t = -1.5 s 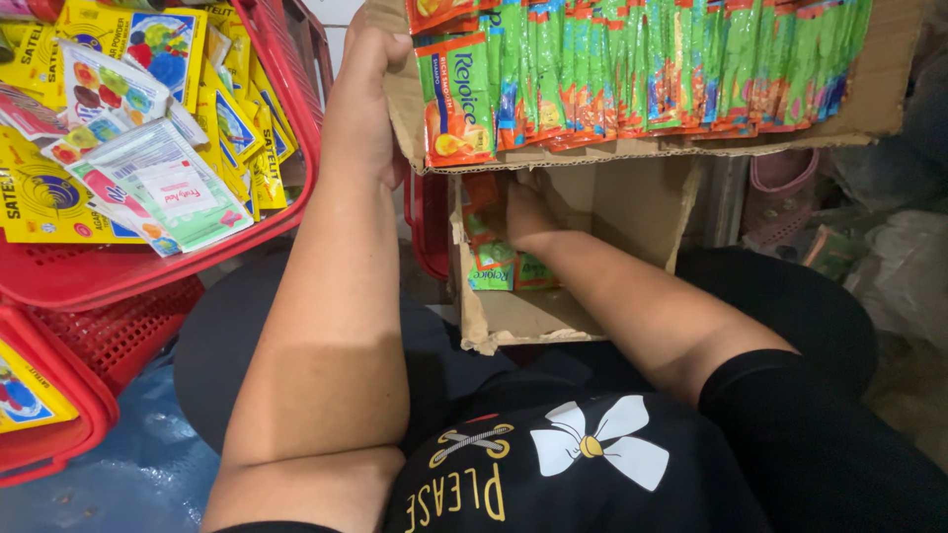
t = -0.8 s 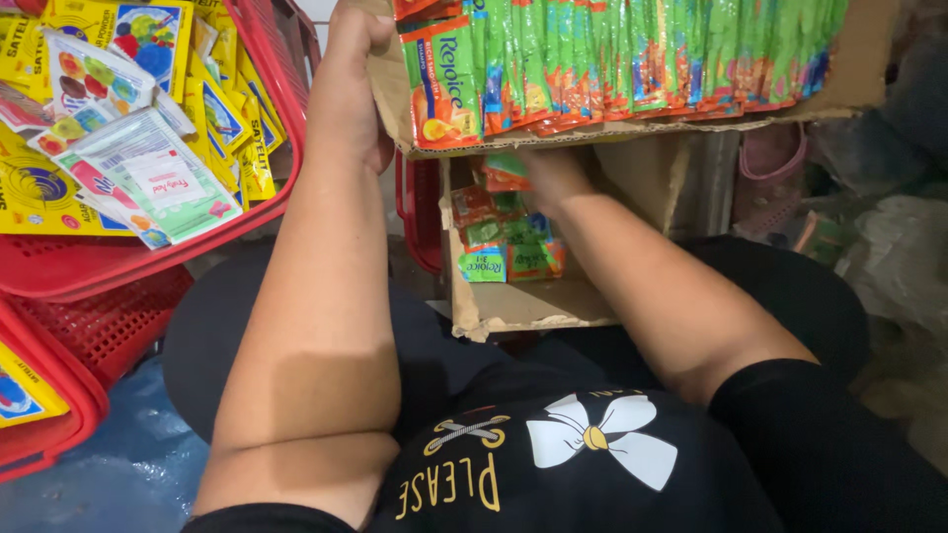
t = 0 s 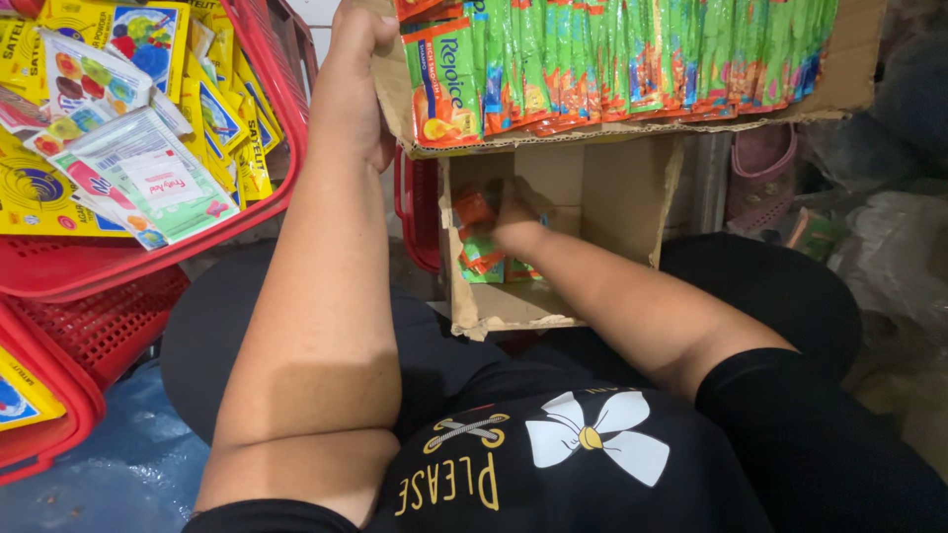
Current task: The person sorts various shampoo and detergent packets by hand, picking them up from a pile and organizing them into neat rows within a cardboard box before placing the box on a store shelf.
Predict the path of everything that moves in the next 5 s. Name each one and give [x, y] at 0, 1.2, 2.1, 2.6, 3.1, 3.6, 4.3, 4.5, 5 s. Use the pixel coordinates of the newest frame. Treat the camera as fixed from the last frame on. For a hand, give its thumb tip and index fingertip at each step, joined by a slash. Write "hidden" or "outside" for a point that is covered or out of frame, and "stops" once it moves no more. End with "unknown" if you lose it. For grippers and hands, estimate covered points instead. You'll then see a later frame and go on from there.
cardboard box with rows of shampoo sachets: [622, 30] [626, 36] [623, 32] [641, 17] outside [570, 47] [563, 70] [492, 71] [554, 38]
bunch of shampoo sachets: [486, 240] [503, 249] [485, 261] [478, 258] [583, 213] [744, 126] [455, 102] [479, 71] outside
left hand: [383, 28]/outside [392, 24]/outside [396, 40]/outside [425, 63]/outside [395, 66]/outside [379, 137]/[392, 93] [308, 66]/[335, 65] [299, 59]/[329, 53] [397, 44]/outside
right hand: [473, 229]/[493, 188] [512, 254]/[501, 233] [503, 277]/[500, 263] [481, 285]/[479, 251] [595, 252]/[576, 184] [710, 177]/[701, 98] [560, 137]/[485, 82] [605, 96]/[530, 43] [637, 34]/outside

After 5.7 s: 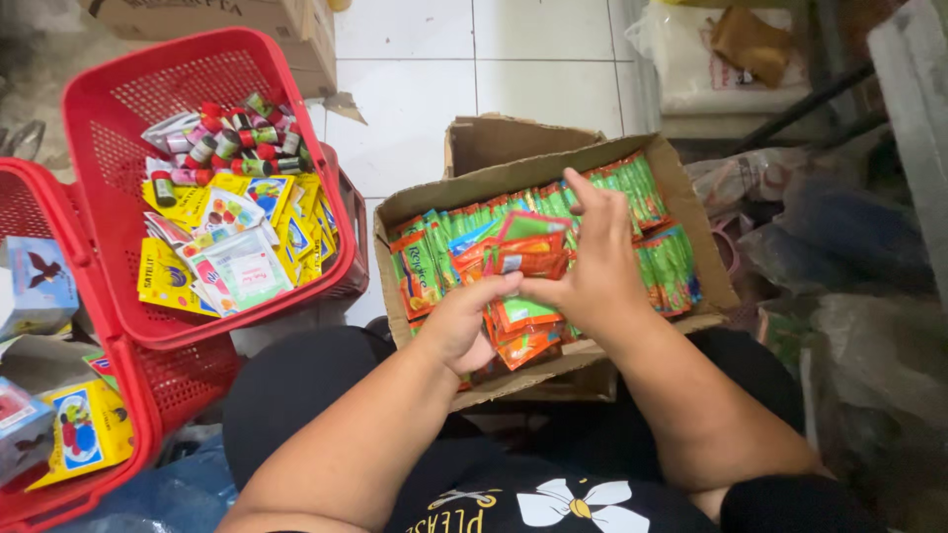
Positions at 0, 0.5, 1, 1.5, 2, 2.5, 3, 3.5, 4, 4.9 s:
bunch of shampoo sachets: [515, 278] [488, 245] [413, 233] [308, 221] [339, 222] [348, 223] [396, 241] [402, 233] [340, 226] [353, 228]
orange and green Rejoice sachet: hidden hidden [535, 231] [496, 287] [441, 312] [446, 318] [442, 310] [438, 301] [433, 292] [433, 292]
orange and green Rejoice sachet: hidden hidden [439, 256] [336, 232] [361, 230] [366, 236] [427, 264] [450, 234] [476, 316] [464, 367]
pink and green Rejoice sachet: [530, 240] [502, 217] [388, 195] [268, 188] [304, 184] [309, 186] [397, 204] [400, 198] [339, 212] [359, 210]
left hand: [513, 273]/[538, 257] [504, 260]/[514, 230] [413, 233]/[419, 207] [294, 224]/[308, 195] [328, 222]/[346, 194] [334, 226]/[353, 198] [409, 246]/[413, 208] [417, 234]/[422, 197] [334, 221]/[342, 186] [356, 225]/[355, 189]
right hand: [518, 284]/[570, 181] [508, 308]/[533, 234] [578, 233]/[585, 214] [508, 295]/[491, 261] [449, 307]/[431, 274] [467, 327]/[445, 307] [484, 254]/[495, 211] [505, 257]/[507, 239] [497, 303]/[485, 291] [477, 371]/[469, 360]

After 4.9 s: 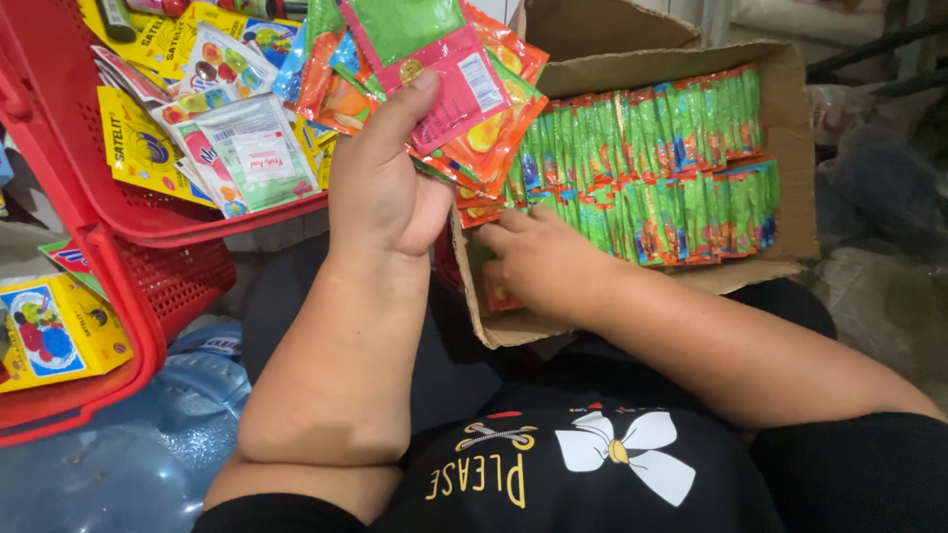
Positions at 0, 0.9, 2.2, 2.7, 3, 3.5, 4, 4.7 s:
bunch of shampoo sachets: [415, 89] [481, 116] [423, 78] [422, 78] [426, 76] [433, 84] [451, 96] [331, 82]
pink and green Rejoice sachet: [430, 62] [622, 89] [538, 220] [496, 267] [495, 271] stops
orange and green Rejoice sachet: [489, 130] [523, 160] [468, 96] [464, 93] [470, 93] [485, 108] [521, 135] [474, 195]
orange and green Rejoice sachet: hidden [499, 59] [411, 22] [409, 22] [415, 19] [430, 23] [487, 48] [310, 37]
left hand: [424, 82]/[422, 36] [488, 120]/[511, 100] [420, 75]/[419, 33] [420, 72]/[446, 33] [424, 73]/[422, 32] [440, 88]/[440, 41] [483, 109]/[486, 60] [335, 79]/[338, 48]
right hand: [509, 291]/[499, 279] [641, 120]/[659, 103] [559, 196]/[564, 184] [519, 278]/[514, 257] [510, 283]/[492, 256] [522, 271]/[499, 252] [549, 146]/[565, 121] [474, 187]/[469, 146]

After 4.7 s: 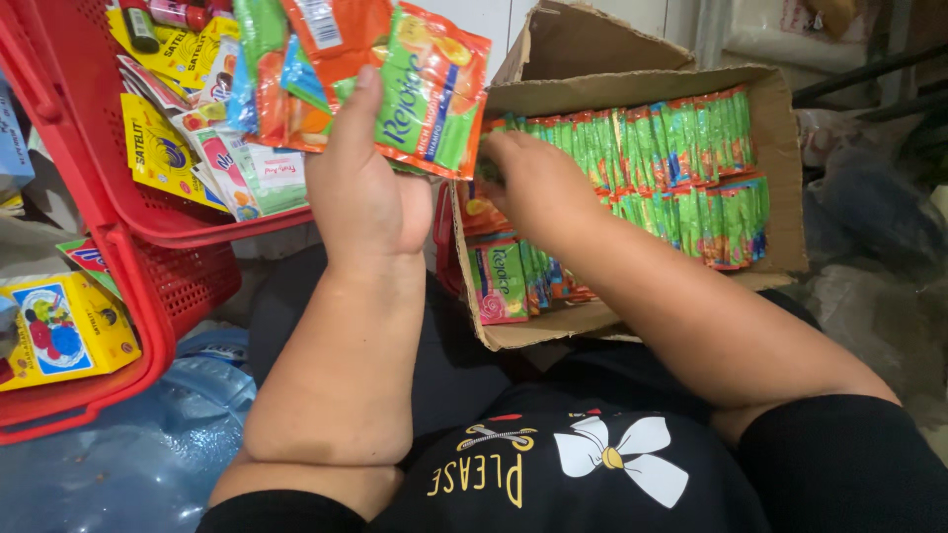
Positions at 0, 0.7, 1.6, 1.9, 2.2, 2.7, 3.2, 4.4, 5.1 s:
bunch of shampoo sachets: [355, 81] [476, 100] [443, 87] [469, 102] [510, 111] [516, 116] [385, 81] [394, 85] [399, 84]
orange and green Rejoice sachet: [430, 92] [554, 158] [509, 277] [512, 282] [512, 282] [512, 282] [512, 282] [512, 282] hidden
orange and green Rejoice sachet: [338, 37] [515, 71] [470, 65] [508, 81] [551, 100] [618, 100] [518, 233] [565, 204] [500, 268]
orange and green Rejoice 3-in-1 sachet: hidden hidden [511, 154] [522, 181] [540, 205] [554, 190] [452, 122] [460, 123] [467, 120]
blue and green Rejoice sachet: hidden hidden hidden hidden hidden [539, 117] [379, 44] [383, 46] [390, 41]
left hand: [361, 79]/[364, 49] [499, 117]/[514, 78] [458, 77]/[480, 32] [496, 108]/[506, 59] [546, 146]/[541, 82] [543, 142]/[537, 87] [400, 77]/[378, 14] [407, 80]/[398, 26] [416, 76]/[410, 23]
right hand: [486, 191]/[483, 151] [562, 166]/[566, 80] [511, 284]/[518, 256] [576, 192]/[580, 185] [554, 147]/[583, 120] [615, 107]/[600, 92] [546, 227]/[540, 186] [583, 203]/[586, 158] [510, 278]/[513, 261]

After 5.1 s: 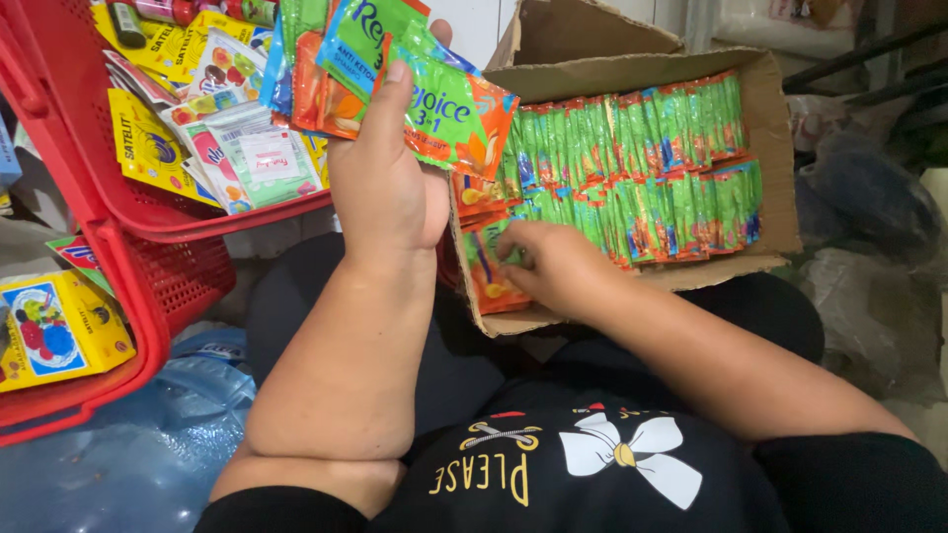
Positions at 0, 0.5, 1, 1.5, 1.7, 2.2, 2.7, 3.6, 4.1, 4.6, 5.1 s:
bunch of shampoo sachets: [382, 81] [392, 79] [406, 79] [470, 74] [444, 71] [433, 73] [495, 80] [455, 65] [448, 59] [414, 53] [423, 56]
orange and green Rejoice 3-in-1 sachet: [452, 118] [461, 117] [470, 130] [539, 174] [538, 200] [505, 272] [502, 275] hidden hidden hidden hidden
blue and green Rejoice sachet: [370, 37] [383, 38] [400, 44] [507, 79] [484, 83] [472, 87] [546, 154] [499, 271] [498, 267] hidden hidden
orange and green Rejoice 3-in-1 sachet: hidden hidden hidden hidden hidden hidden [494, 104] [487, 74] [593, 117] [496, 263] [481, 269]
orange and green Rejoice sachet: hidden hidden hidden hidden hidden hidden hidden hidden [458, 53] [434, 42] [450, 48]
left hand: [398, 72]/[391, 17] [404, 75]/[395, 17] [434, 82]/[423, 23] [506, 110]/[518, 60] [481, 90]/[482, 38] [460, 99]/[464, 38] [534, 126]/[541, 77] [451, 80]/[479, 54] [463, 74]/[468, 45] [434, 48]/[452, 24] [436, 53]/[451, 27]
right hand: [504, 276]/[506, 259] [502, 280]/[495, 271] [538, 210]/[537, 199] [570, 191]/[579, 178] [567, 210]/[571, 204] [522, 268]/[546, 264] [587, 168]/[622, 137] [517, 282]/[504, 272] [639, 116]/[638, 104] [495, 252]/[513, 218] [490, 273]/[489, 263]

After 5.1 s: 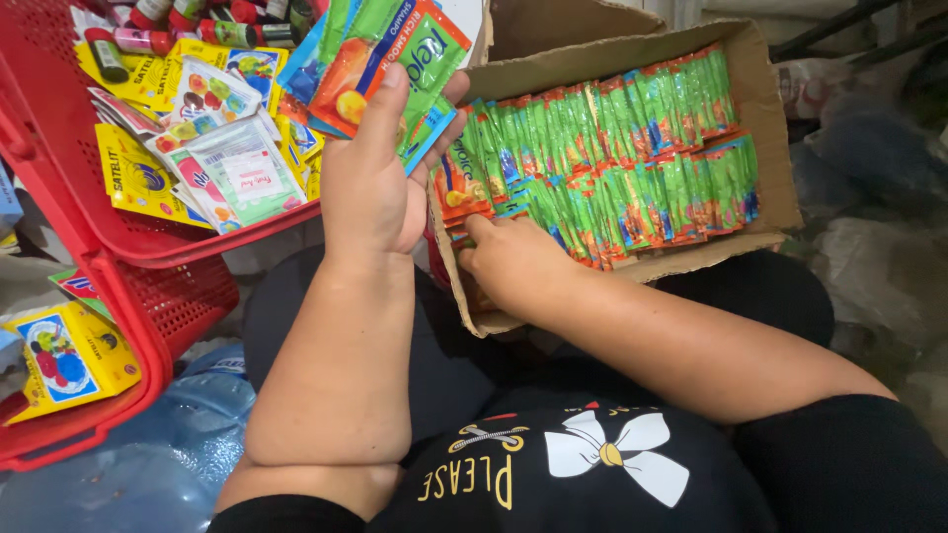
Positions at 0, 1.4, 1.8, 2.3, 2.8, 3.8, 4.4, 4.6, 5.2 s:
bunch of shampoo sachets: [382, 77] [377, 102] [416, 109] [368, 96] [434, 102] [355, 117] [382, 124] stops
orange and green Rejoice sachet: [388, 71] [486, 276] [484, 278] hidden hidden hidden hidden hidden hidden
blue and green Rejoice sachet: hidden [433, 83] [555, 116] [485, 275] stops
blue and green Rejoice sachet: hidden [342, 99] [427, 113] [378, 100] [494, 147] [465, 189] [476, 152] [473, 159] [465, 181]
left hand: [392, 73]/[408, 47] [384, 98]/[399, 74] [443, 103]/[451, 61] [353, 84]/[394, 43] [488, 128]/[490, 93] [366, 97]/[359, 62] [394, 115]/[389, 84] [394, 112]/[390, 83] [398, 109]/[400, 82]
right hand: [482, 278]/[481, 267] [494, 258]/[507, 226] [570, 135]/[562, 110] [483, 272]/[484, 223] [529, 189]/[548, 146] [471, 203]/[470, 169] [469, 227]/[453, 188] [458, 237]/[440, 176] [576, 283]/[576, 211]

